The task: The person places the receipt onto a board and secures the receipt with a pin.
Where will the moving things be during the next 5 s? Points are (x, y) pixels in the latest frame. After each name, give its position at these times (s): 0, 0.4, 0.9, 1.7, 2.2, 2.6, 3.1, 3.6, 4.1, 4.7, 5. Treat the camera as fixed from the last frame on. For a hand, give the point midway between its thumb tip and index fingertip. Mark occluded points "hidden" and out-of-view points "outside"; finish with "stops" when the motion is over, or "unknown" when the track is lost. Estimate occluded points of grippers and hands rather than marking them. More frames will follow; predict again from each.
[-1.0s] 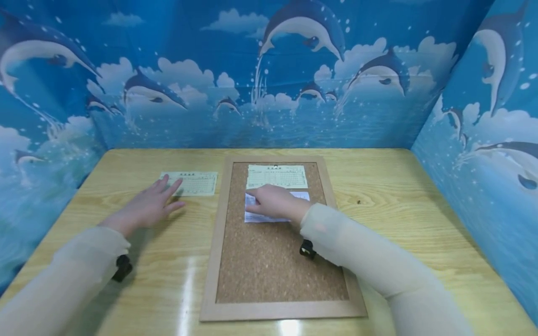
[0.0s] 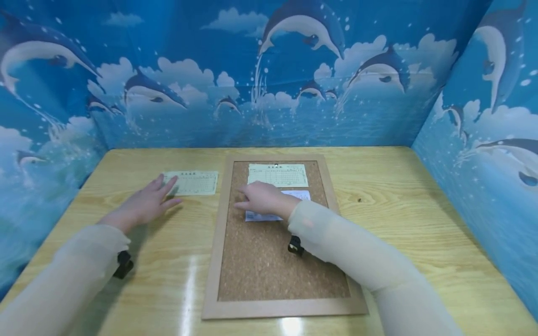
pale green paper receipt: (187, 183) (187, 183) (187, 183) (185, 183) (184, 182) (185, 185) (184, 186) (184, 183) (186, 185) (187, 190) (188, 194)
left hand: (178, 187) (172, 181) (164, 178) (163, 182) (163, 183) (165, 185) (162, 181) (156, 174) (154, 184) (158, 186) (157, 189)
right hand: (233, 200) (226, 192) (215, 186) (205, 181) (202, 180) (207, 180) (209, 187) (205, 185) (218, 185) (219, 188) (222, 194)

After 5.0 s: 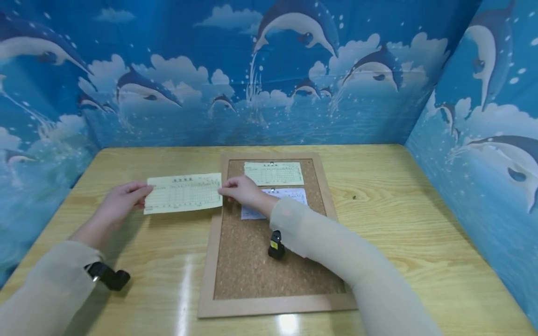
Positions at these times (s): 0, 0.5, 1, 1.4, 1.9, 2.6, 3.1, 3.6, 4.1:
pale green paper receipt: (183, 193) (189, 197) (195, 201) (203, 204) (210, 207) (221, 208) (233, 210) (246, 214) (257, 219)
left hand: (151, 188) (155, 188) (161, 193) (169, 198) (177, 200) (185, 200) (198, 202) (211, 205) (222, 214)
right hand: (218, 193) (223, 196) (231, 201) (238, 204) (244, 207) (256, 207) (269, 211) (280, 214) (292, 221)

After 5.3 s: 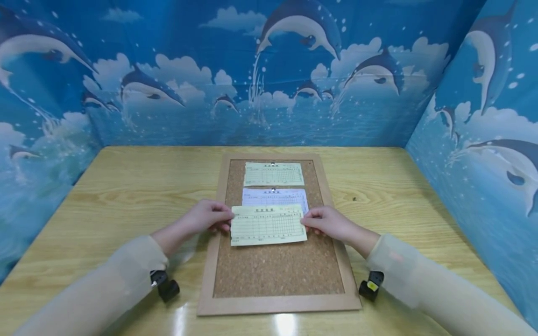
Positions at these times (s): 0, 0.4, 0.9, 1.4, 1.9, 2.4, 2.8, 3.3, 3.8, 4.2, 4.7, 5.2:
pale green paper receipt: (268, 225) (269, 226) (271, 226) (272, 227) (275, 231) (276, 237) (276, 240) stops
left hand: (233, 218) (234, 218) (235, 218) (237, 219) (239, 223) (241, 230) (239, 234) (245, 240) (257, 267) (256, 264) unknown
right hand: (302, 225) (302, 226) (304, 226) (307, 226) (309, 230) (313, 238) (315, 239) (316, 239) (297, 247) (297, 248) (299, 251) (302, 247)

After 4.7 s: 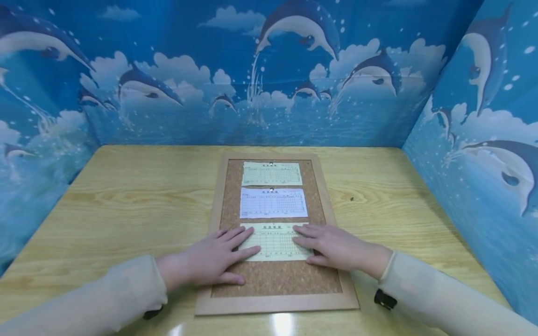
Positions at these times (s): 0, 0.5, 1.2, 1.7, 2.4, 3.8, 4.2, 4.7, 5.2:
right hand: (298, 250) (301, 246) (344, 202) (353, 198) (354, 196) (356, 200) (357, 198) (353, 200) (352, 199)

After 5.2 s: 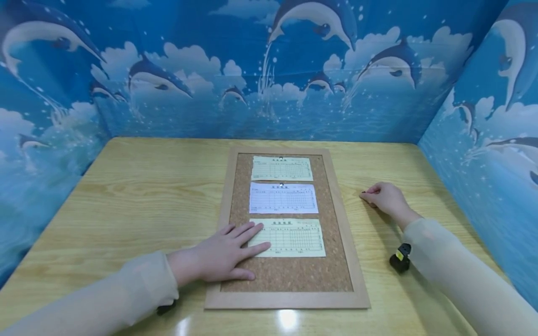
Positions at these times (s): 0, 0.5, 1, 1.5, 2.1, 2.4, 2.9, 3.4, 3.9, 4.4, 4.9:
small metal thumbtack: (363, 192) (362, 192) (360, 191) (363, 193) (364, 194) (363, 194) (361, 188) (354, 188) (343, 193) (334, 198) (324, 205)
right hand: (364, 196) (364, 195) (364, 194) (364, 194) (366, 195) (365, 194) (361, 187) (355, 189) (345, 193) (335, 201) (327, 208)

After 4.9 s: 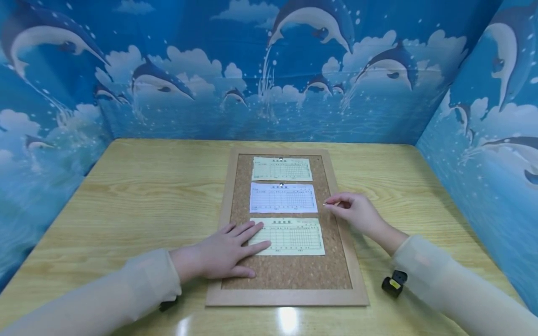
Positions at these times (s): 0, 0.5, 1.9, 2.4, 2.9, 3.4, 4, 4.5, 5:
small metal thumbtack: (324, 204) (316, 208) (293, 217) (289, 217) stops
right hand: (326, 207) (316, 212) (291, 219) (288, 219) (285, 220) stops

